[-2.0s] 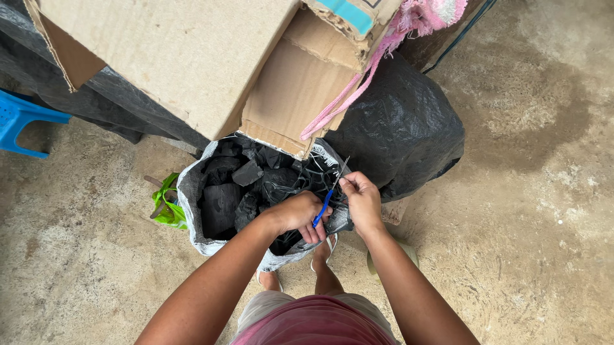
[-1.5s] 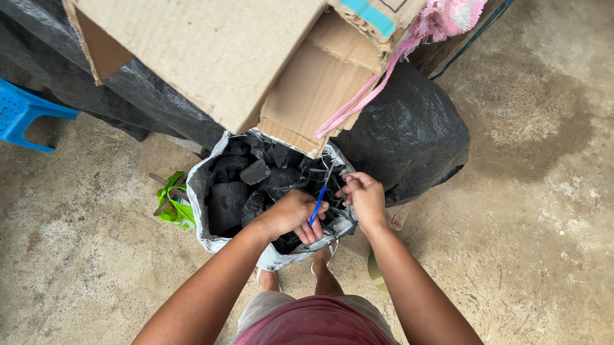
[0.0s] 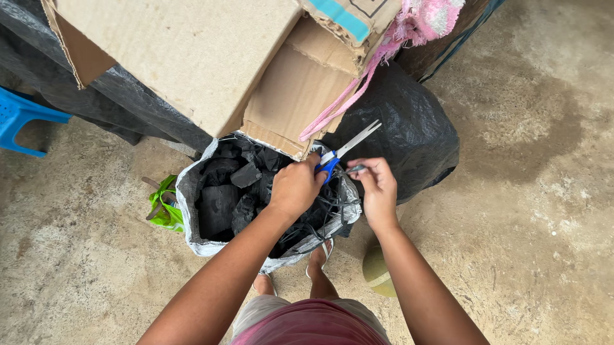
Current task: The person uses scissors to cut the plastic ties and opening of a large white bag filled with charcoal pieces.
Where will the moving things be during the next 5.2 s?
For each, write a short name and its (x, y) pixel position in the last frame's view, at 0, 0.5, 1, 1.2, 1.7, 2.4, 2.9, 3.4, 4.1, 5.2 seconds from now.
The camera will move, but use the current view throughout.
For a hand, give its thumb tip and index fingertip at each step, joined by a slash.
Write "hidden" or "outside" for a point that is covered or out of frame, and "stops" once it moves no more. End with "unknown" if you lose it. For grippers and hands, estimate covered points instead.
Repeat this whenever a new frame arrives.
blue-handled scissors: (335, 158) (284, 182) (249, 214) (233, 232) (242, 253) (251, 264) (263, 280) (269, 269) (277, 265) (297, 247)
tangle of dark plastic ties: (331, 199) (305, 202) (263, 241) (268, 259) (331, 265) (334, 250) outside outside (278, 271) (291, 273)
left hand: (325, 174)/(317, 167) (284, 200)/(276, 197) (259, 233)/(257, 237) (246, 248)/(245, 254) (249, 271)/(246, 275) (263, 281)/(261, 290) (274, 294)/(276, 303) (276, 284)/(277, 295) (287, 280)/(287, 292) (308, 262)/(305, 271)
right hand: (362, 168)/(357, 165) (335, 185)/(333, 175) (290, 233)/(274, 192) (306, 208)/(299, 196) (387, 191)/(389, 179) (379, 217)/(393, 152) (282, 239)/(284, 228) (277, 248)/(281, 245) (334, 231)/(306, 217) (326, 261)/(327, 256)

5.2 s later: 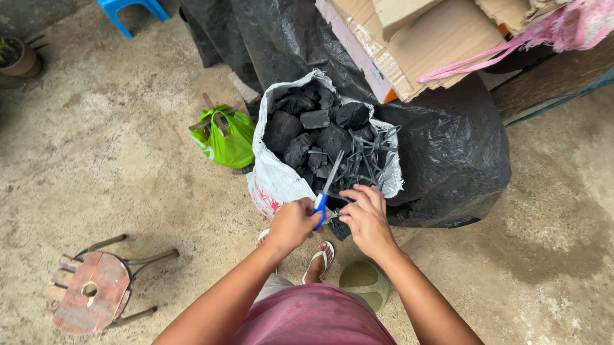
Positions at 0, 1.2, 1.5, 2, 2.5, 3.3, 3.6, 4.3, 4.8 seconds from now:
blue-handled scissors: (323, 196) (318, 204) (327, 217) (357, 228) (357, 234) (392, 230) (392, 221) (390, 219) (394, 230)
tangle of dark plastic ties: (365, 158) (416, 188) (425, 189) (425, 189) (425, 189) (414, 180) (415, 181) (415, 179) (470, 170)
left hand: (327, 211)/(317, 220) (324, 220)/(325, 232) (333, 234)/(334, 241) (362, 248)/(362, 253) (357, 255)/(351, 258) (400, 243)/(405, 257) (402, 234)/(405, 244) (398, 234)/(400, 244) (393, 248)/(394, 254)
right hand: (342, 218)/(345, 215) (422, 173)/(423, 171) (440, 190)/(444, 183) (402, 211)/(392, 206) (401, 210)/(399, 201) (395, 189)/(398, 190) (393, 188)/(396, 193) (393, 189)/(392, 196) (460, 160)/(454, 166)

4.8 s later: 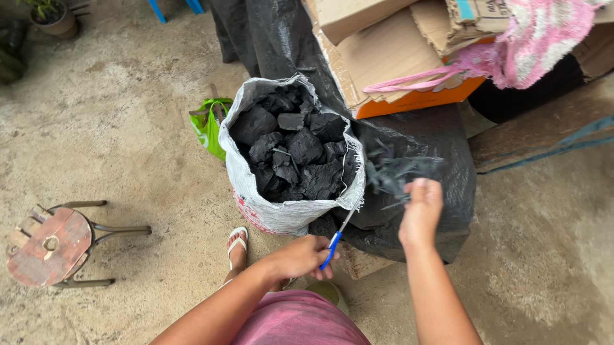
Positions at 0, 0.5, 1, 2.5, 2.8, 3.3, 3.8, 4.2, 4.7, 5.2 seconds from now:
blue-handled scissors: (339, 234) (316, 199) (296, 199) (353, 226) (348, 224) (319, 174) (305, 166) (312, 195) (328, 234) (296, 238)
tangle of dark plastic ties: (398, 173) (430, 191) (403, 199) (414, 241) (402, 232) (437, 213) (486, 287) outside (380, 299) (334, 244)
left hand: (332, 251)/(334, 258) (320, 219)/(319, 225) (302, 218)/(303, 226) (355, 244)/(353, 254) (350, 241)/(348, 253) (320, 190)/(321, 203) (302, 182)/(297, 194) (304, 212)/(297, 221) (317, 250)/(309, 257) (285, 252)/(283, 261)
right hand: (418, 179)/(412, 184) (457, 185)/(444, 199) (361, 196)/(342, 188) (386, 199)/(390, 198) (395, 198)/(397, 199) (450, 183)/(452, 182) (556, 319)/(555, 318) outside (422, 306)/(421, 304) (355, 244)/(352, 243)

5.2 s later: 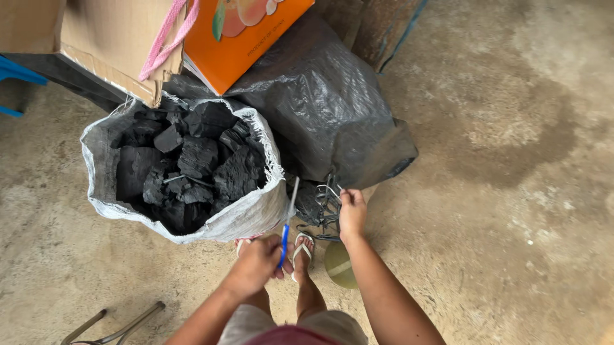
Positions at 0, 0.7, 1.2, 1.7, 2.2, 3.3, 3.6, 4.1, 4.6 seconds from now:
blue-handled scissors: (287, 226) (279, 267) (297, 244) (301, 232) (256, 234) (39, 158) (52, 148) (80, 131) (124, 136)
tangle of dark plastic ties: (322, 206) (312, 251) (314, 233) (297, 231) stops
left hand: (286, 245)/(291, 252) (276, 282)/(271, 290) (288, 254)/(285, 260) (294, 238)/(289, 242) (257, 241)/(257, 243) (142, 182)/(144, 188) (143, 183)/(148, 189) (161, 169)/(165, 175) (187, 171)/(193, 180)
right hand: (344, 189)/(341, 191) (331, 239)/(330, 239) (330, 227)/(327, 227) (328, 221)/(324, 217) (276, 228)/(272, 221) (221, 138)/(229, 127) (233, 124)/(238, 111) (246, 113)/(246, 114) (228, 147)/(229, 145)

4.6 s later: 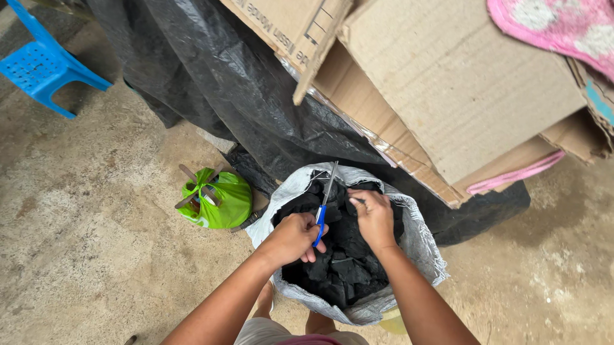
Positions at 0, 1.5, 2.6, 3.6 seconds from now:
blue-handled scissors: (322, 208) (304, 88) (302, 143) (302, 143)
left hand: (323, 227)/(323, 236) (302, 113)/(302, 112) (228, 204)/(222, 177) (171, 213)/(161, 181)
right hand: (353, 198)/(353, 196) (359, 187)/(357, 180) (296, 215)/(299, 186) (218, 215)/(233, 180)

